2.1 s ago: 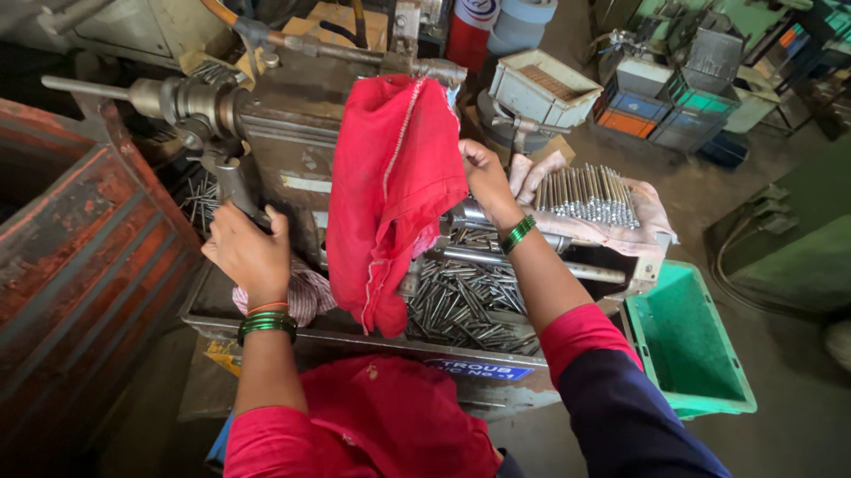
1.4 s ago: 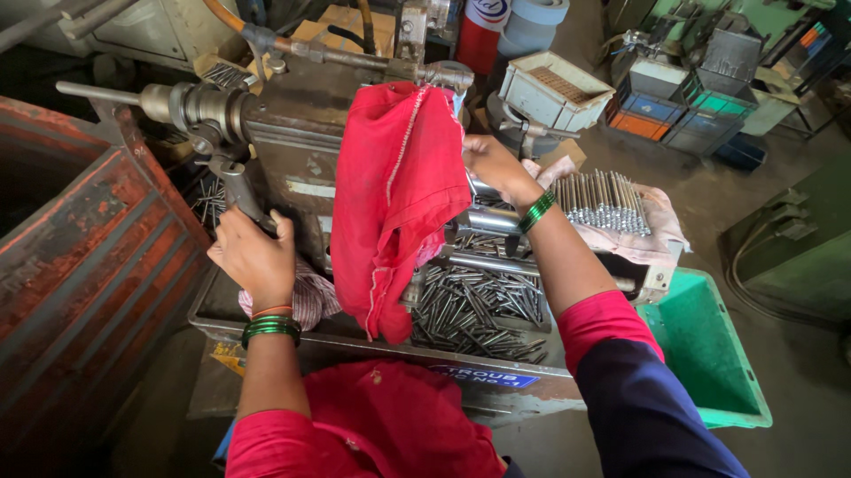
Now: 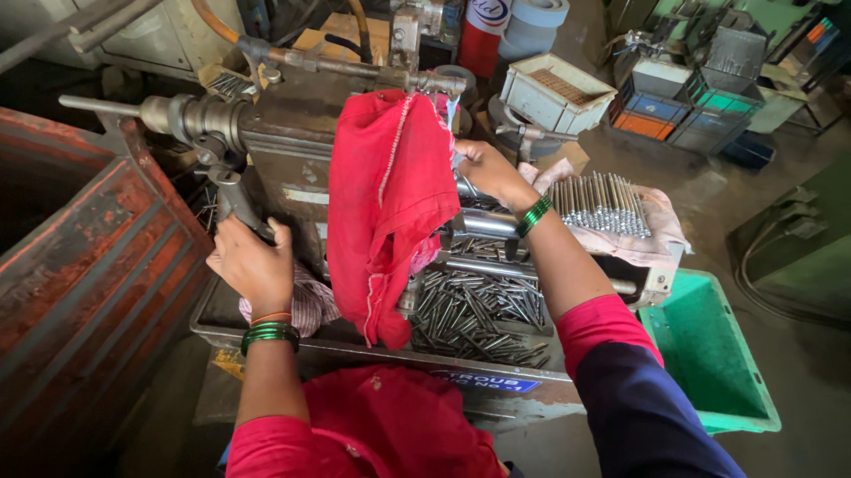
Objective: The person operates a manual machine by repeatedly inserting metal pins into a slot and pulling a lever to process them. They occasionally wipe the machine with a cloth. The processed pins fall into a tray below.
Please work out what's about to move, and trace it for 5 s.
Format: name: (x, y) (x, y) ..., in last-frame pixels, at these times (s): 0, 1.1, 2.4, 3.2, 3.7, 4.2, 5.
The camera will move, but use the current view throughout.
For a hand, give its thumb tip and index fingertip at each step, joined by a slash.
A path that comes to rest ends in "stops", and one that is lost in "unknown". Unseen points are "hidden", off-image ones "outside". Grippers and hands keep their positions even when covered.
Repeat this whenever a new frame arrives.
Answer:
pink striped rag: (310, 303) (310, 303) (310, 303) (293, 288) (330, 346) (487, 332) (463, 338)
left hand: (274, 221)/(244, 215) (275, 219)/(243, 213) (287, 219)/(241, 206) (328, 301)/(280, 273) (329, 332)/(337, 310) (482, 322)/(480, 309) (460, 320)/(468, 305)
right hand: (457, 165)/(437, 153) (478, 151)/(462, 151) (492, 169)/(450, 168) (489, 169)/(449, 166) (483, 168)/(441, 156) (482, 171)/(443, 158) (526, 263)/(501, 241)

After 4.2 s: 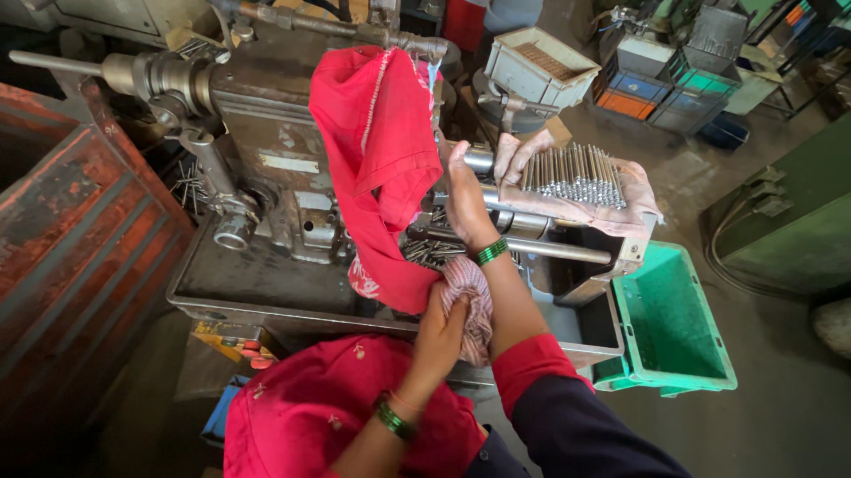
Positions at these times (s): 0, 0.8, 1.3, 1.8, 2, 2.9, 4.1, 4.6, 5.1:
pink striped rag: (468, 303) (445, 310) (440, 315) (444, 335) (450, 333) (446, 311) (440, 288) (436, 288) (465, 278)
left hand: (463, 293)/(461, 281) (442, 293)/(449, 278) (411, 293)/(441, 272) (406, 302)/(429, 285) (406, 306)/(429, 286) (466, 325)/(451, 297) (438, 296)/(442, 283) (425, 293)/(449, 278) (455, 307)/(457, 285)
right hand: (464, 142)/(425, 129) (507, 236)/(483, 215) (478, 237)/(456, 230) (428, 270)/(414, 258) (420, 274)/(411, 266) (470, 242)/(468, 247) (461, 278)/(449, 257) (434, 296)/(434, 263) (469, 289)/(464, 262)

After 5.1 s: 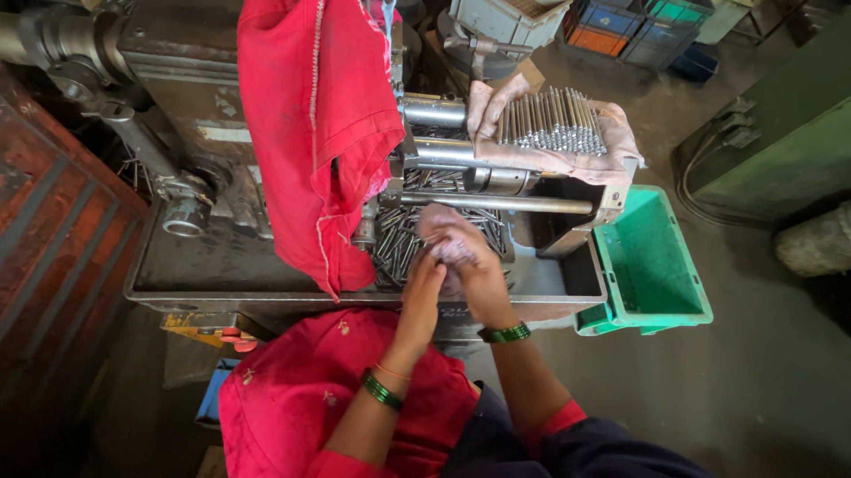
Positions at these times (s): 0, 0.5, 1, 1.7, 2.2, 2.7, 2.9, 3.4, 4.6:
pink striped rag: (447, 242) (489, 248) (420, 247) (422, 256) (442, 272) (205, 279) (164, 262) (218, 244) (255, 260)
metal pin: hidden hidden hidden hidden hidden hidden hidden (572, 98) (412, 114)
left hand: (438, 272)/(439, 249) (493, 300)/(487, 269) (427, 263)/(419, 239) (403, 259)/(425, 242) (438, 284)/(441, 265) (227, 283)/(194, 285) (189, 265)/(144, 259) (255, 246)/(189, 254) (171, 146)/(142, 150)
right hand: (452, 252)/(444, 226) (512, 230)/(489, 233) (440, 276)/(431, 243) (504, 246)/(466, 231) (473, 254)/(445, 251) (581, 178)/(553, 173) (599, 91)/(591, 92) (570, 87)/(574, 79) (396, 85)/(388, 94)

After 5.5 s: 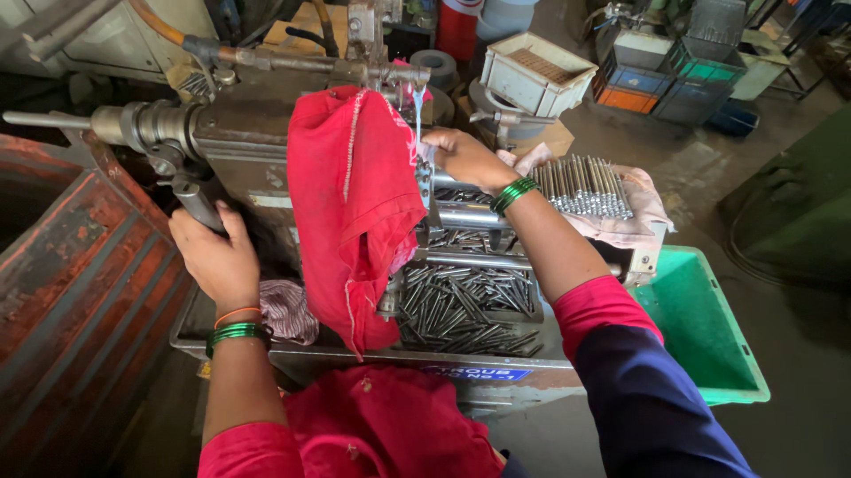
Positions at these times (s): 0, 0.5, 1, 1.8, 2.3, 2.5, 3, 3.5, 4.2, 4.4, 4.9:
metal pin: (436, 157) (464, 151) (429, 147) (440, 144) (432, 149) (436, 152) (434, 154) hidden hidden hidden hidden
right hand: (421, 154)/(416, 157) (455, 143)/(459, 161) (425, 150)/(422, 149) (469, 131)/(460, 128) (451, 147)/(441, 140) (457, 150)/(446, 137) (483, 87)/(468, 61) (480, 80)/(457, 60) (489, 151)/(455, 121) stops

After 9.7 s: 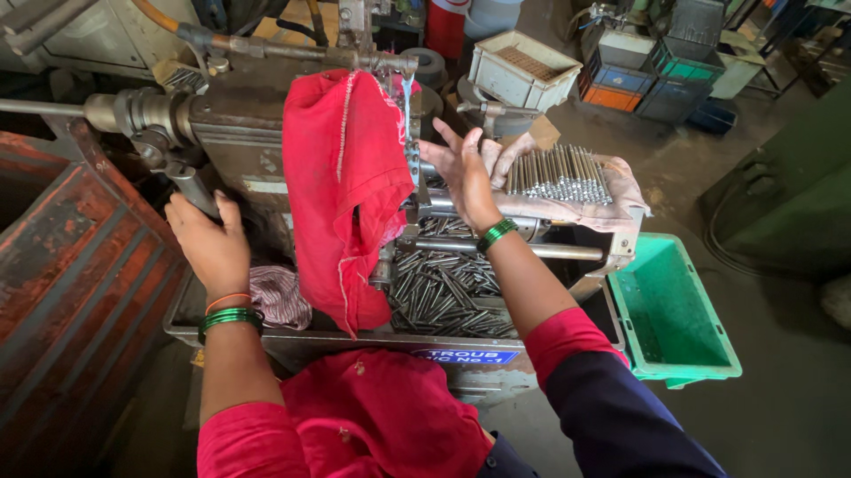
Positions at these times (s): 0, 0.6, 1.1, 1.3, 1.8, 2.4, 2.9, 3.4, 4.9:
steel machine lever: (194, 191) (187, 196) (180, 195) (176, 195) (177, 196) (187, 196) (190, 193) (196, 192) (197, 193)
metal pin: hidden hidden hidden (582, 152) (547, 134) (445, 156) stops
left hand: (222, 195)/(193, 195) (213, 202)/(186, 200) (207, 202)/(182, 201) (205, 204)/(174, 198) (205, 206)/(165, 199) (215, 199)/(191, 205) (218, 198)/(196, 201) stops
right hand: (477, 133)/(436, 122) (491, 161)/(493, 163) (566, 149)/(574, 150) (570, 147)/(578, 147) (542, 137)/(544, 117) (440, 146)/(438, 142) stops

